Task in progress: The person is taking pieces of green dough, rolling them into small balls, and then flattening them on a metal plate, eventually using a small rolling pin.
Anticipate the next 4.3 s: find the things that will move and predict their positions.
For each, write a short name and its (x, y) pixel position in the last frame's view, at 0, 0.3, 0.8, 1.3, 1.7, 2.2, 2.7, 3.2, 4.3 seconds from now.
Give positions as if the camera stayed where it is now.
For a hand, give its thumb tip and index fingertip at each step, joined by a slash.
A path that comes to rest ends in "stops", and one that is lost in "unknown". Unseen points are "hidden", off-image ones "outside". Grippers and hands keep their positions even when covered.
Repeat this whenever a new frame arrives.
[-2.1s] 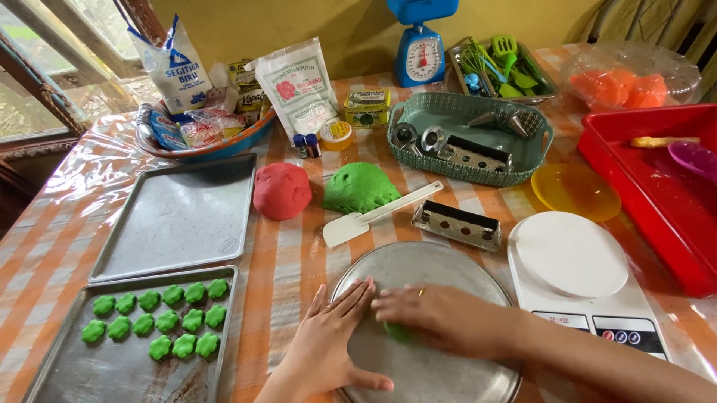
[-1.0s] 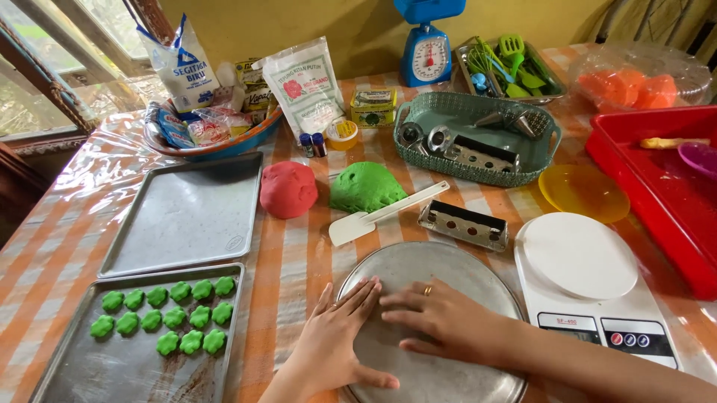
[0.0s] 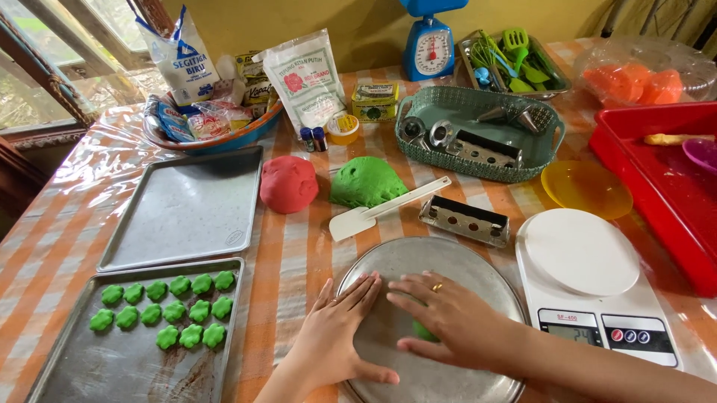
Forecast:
small green dough ball: (428, 327) (437, 345) (442, 334) (430, 342) (408, 339) (409, 332) (411, 324) (412, 316) (419, 318)
right hand: (398, 347)/(388, 297) (436, 362)/(406, 335) (455, 355)/(425, 353) (459, 376)/(408, 347) (412, 392)/(378, 354) (394, 387)/(376, 364) (402, 384)/(393, 371) (401, 359)/(387, 338) (405, 354)/(389, 321)

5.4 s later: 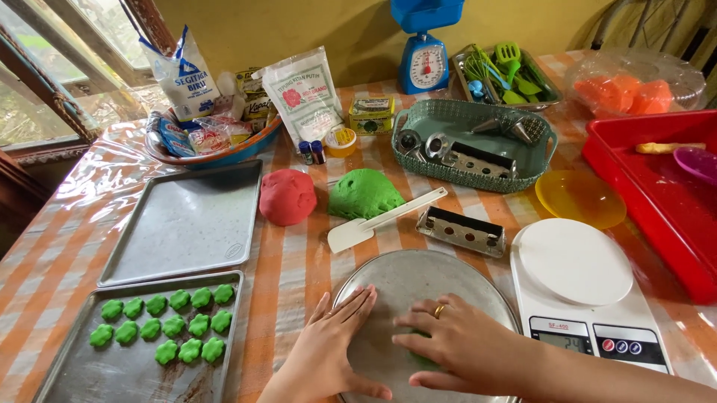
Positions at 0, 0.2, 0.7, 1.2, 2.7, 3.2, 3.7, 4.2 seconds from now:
small green dough ball: (426, 347) (429, 343) (438, 332) (434, 332) (420, 339) (428, 360) (416, 348) hidden
right hand: (409, 383)/(396, 342) (399, 378)/(378, 330) (408, 326)/(397, 303) (428, 348)/(409, 309) (405, 364)/(387, 328) (411, 385)/(395, 362) (403, 381)/(394, 360) (403, 377)/(386, 341)

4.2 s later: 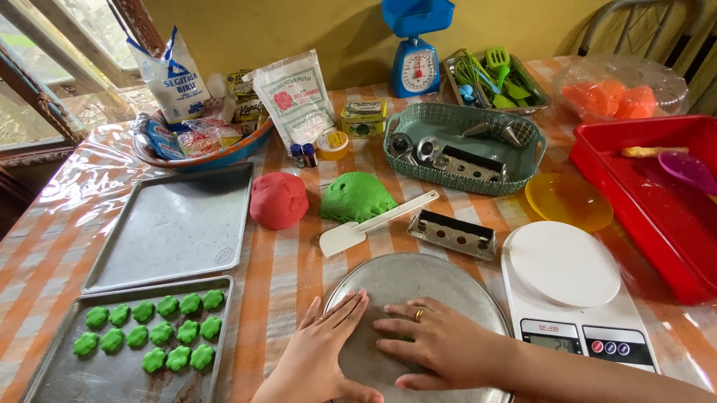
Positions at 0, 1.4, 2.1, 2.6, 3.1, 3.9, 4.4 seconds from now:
small green dough ball: hidden hidden (407, 355) (406, 347) (401, 345) (418, 322) (424, 325)
right hand: (395, 384)/(378, 348) (394, 378)/(377, 349) (397, 398)/(393, 378) (392, 383)/(376, 357) (406, 379)/(376, 349) (401, 342)/(412, 301) (402, 338)/(414, 302)

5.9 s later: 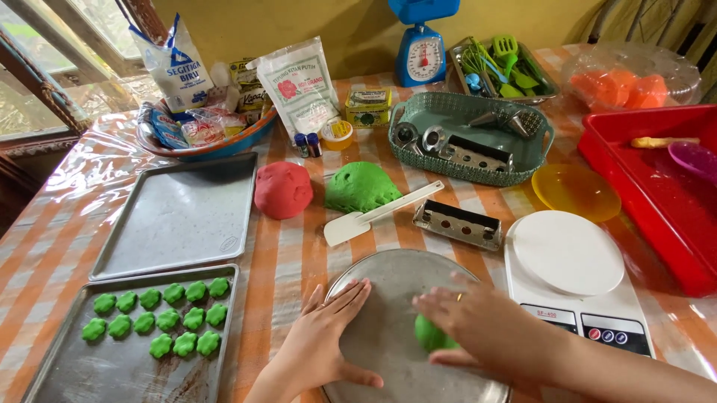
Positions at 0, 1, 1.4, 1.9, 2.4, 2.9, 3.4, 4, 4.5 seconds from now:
small green dough ball: (434, 330) (432, 335) (410, 360) (401, 350) (392, 339) (401, 354) (415, 336) (422, 349) (431, 332)
right hand: (426, 363)/(412, 305) (435, 367)/(403, 316) (411, 394)/(385, 384) (404, 401)/(379, 382) (395, 378)/(375, 356) (392, 375)/(362, 339) (425, 383)/(401, 356) (426, 382)/(392, 349) (417, 357)/(395, 329)

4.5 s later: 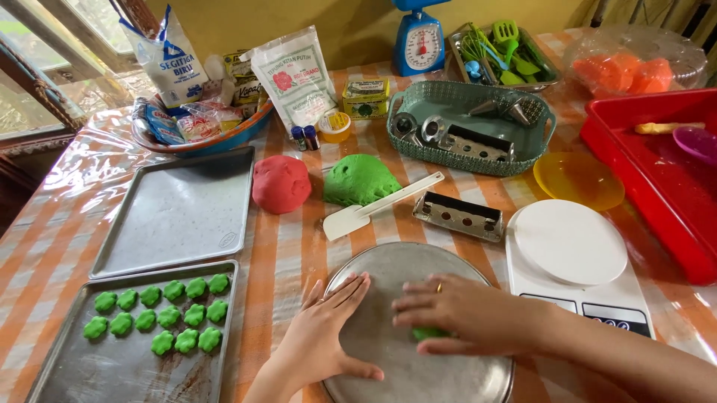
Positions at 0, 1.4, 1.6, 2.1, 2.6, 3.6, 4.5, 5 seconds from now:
small green dough ball: (430, 328) (413, 346) (413, 318) (413, 328) hidden hidden (403, 335) (397, 334)
right hand: (417, 353)/(394, 325) (440, 372)/(408, 373) (400, 329)/(395, 296) (391, 351)/(380, 299) (387, 339)/(377, 298) (396, 344)/(378, 304) (383, 353)/(374, 308) (379, 367)/(360, 320)

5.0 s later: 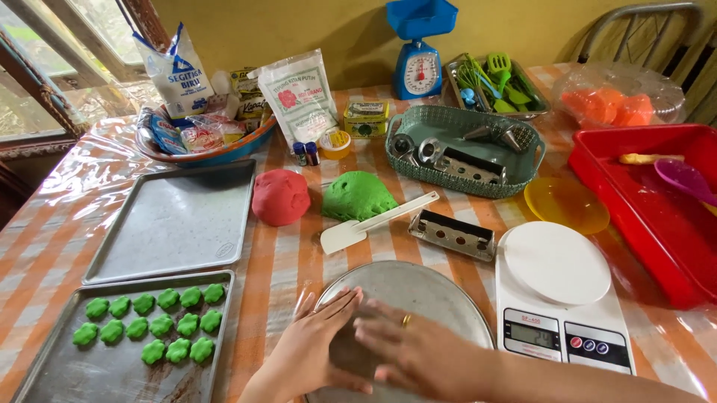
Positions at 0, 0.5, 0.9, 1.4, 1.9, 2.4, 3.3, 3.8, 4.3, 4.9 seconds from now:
small green dough ball: (393, 345) (387, 343) (402, 326) (405, 326) hidden hidden (404, 335) (408, 348) (408, 334) hidden
left hand: (372, 394)/(358, 290) (373, 393)/(360, 290) (375, 392)/(361, 292) (375, 394)/(360, 294) (373, 394)/(359, 291) (371, 387)/(362, 293) (376, 393)/(363, 291) (374, 394)/(363, 293) (374, 392)/(361, 292) (330, 356)/(363, 294)
right hand: (374, 377)/(356, 331) (378, 361)/(360, 317) (396, 316)/(383, 297) (393, 338)/(378, 304) (380, 354)/(363, 329) (373, 387)/(367, 363) (387, 362)/(370, 328) (401, 382)/(382, 353) (391, 321)/(379, 298) (382, 393)/(371, 385)

